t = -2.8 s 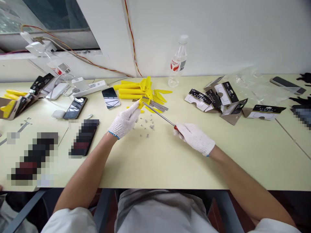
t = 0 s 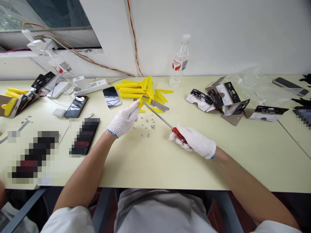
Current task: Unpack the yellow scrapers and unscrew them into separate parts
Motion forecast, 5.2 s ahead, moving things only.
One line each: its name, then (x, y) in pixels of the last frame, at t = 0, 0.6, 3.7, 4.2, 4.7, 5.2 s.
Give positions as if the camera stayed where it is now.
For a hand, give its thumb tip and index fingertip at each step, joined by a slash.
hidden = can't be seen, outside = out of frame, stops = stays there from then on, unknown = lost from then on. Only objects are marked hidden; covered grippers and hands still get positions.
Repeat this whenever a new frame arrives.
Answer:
right hand: (171, 126)/(174, 139) (169, 129)/(178, 137) stops

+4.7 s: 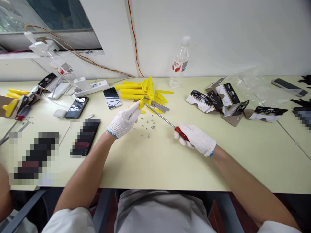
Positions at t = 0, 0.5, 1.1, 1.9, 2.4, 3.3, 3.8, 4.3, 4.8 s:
red-handled screwdriver: (173, 126) (172, 126) (172, 126) (172, 126) (172, 126) (171, 127) (171, 127) (171, 125) (180, 116)
left hand: (140, 109)/(140, 104) (142, 109)/(143, 109) (144, 108)/(142, 110) (142, 107)/(142, 107) (140, 107)/(142, 108) (141, 107)/(141, 111) (140, 108)/(140, 112) (139, 109)/(141, 111) (140, 107)/(140, 108)
right hand: (173, 124)/(177, 138) (171, 128)/(179, 138) (173, 125)/(177, 138) (173, 124)/(176, 137) (172, 126)/(176, 136) (172, 126)/(175, 137) (174, 123)/(174, 137) (171, 131)/(178, 134) (182, 122)/(187, 123)

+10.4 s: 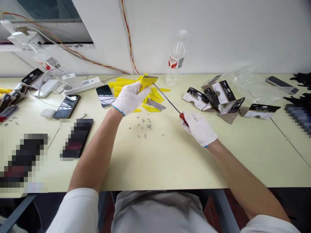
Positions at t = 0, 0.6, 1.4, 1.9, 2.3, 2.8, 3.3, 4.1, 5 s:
yellow scraper with metal blade: (142, 86) (143, 89) (145, 92) (145, 93) (145, 93) (144, 93) (144, 93) (143, 91) (139, 97)
red-handled screwdriver: (177, 111) (176, 115) (177, 115) (178, 115) (178, 115) (178, 114) (176, 115) (174, 115) (172, 120)
left hand: (147, 91)/(142, 96) (147, 95)/(139, 99) (148, 98)/(140, 101) (149, 99)/(141, 102) (149, 100)/(143, 102) (147, 99)/(141, 103) (147, 99)/(140, 103) (146, 97)/(139, 103) (144, 103)/(136, 108)
right hand: (177, 113)/(182, 123) (176, 113)/(179, 126) (177, 113)/(182, 125) (177, 114)/(183, 126) (178, 114)/(183, 127) (178, 114)/(185, 126) (174, 117)/(184, 126) (172, 119)/(182, 126) (174, 121)/(175, 131)

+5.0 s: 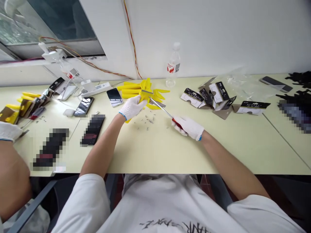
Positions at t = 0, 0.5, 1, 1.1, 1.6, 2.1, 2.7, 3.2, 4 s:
red-handled screwdriver: (171, 116) (172, 112) (176, 113) (175, 111) (176, 112) (174, 114) (175, 113) (174, 115) (175, 115)
right hand: (172, 117)/(173, 125) (172, 116)/(178, 122) (176, 112)/(179, 122) (175, 110)/(180, 120) (174, 116)/(183, 122) (176, 116)/(181, 124) (175, 115)/(182, 121) (175, 114)/(180, 125) (176, 113)/(180, 124)

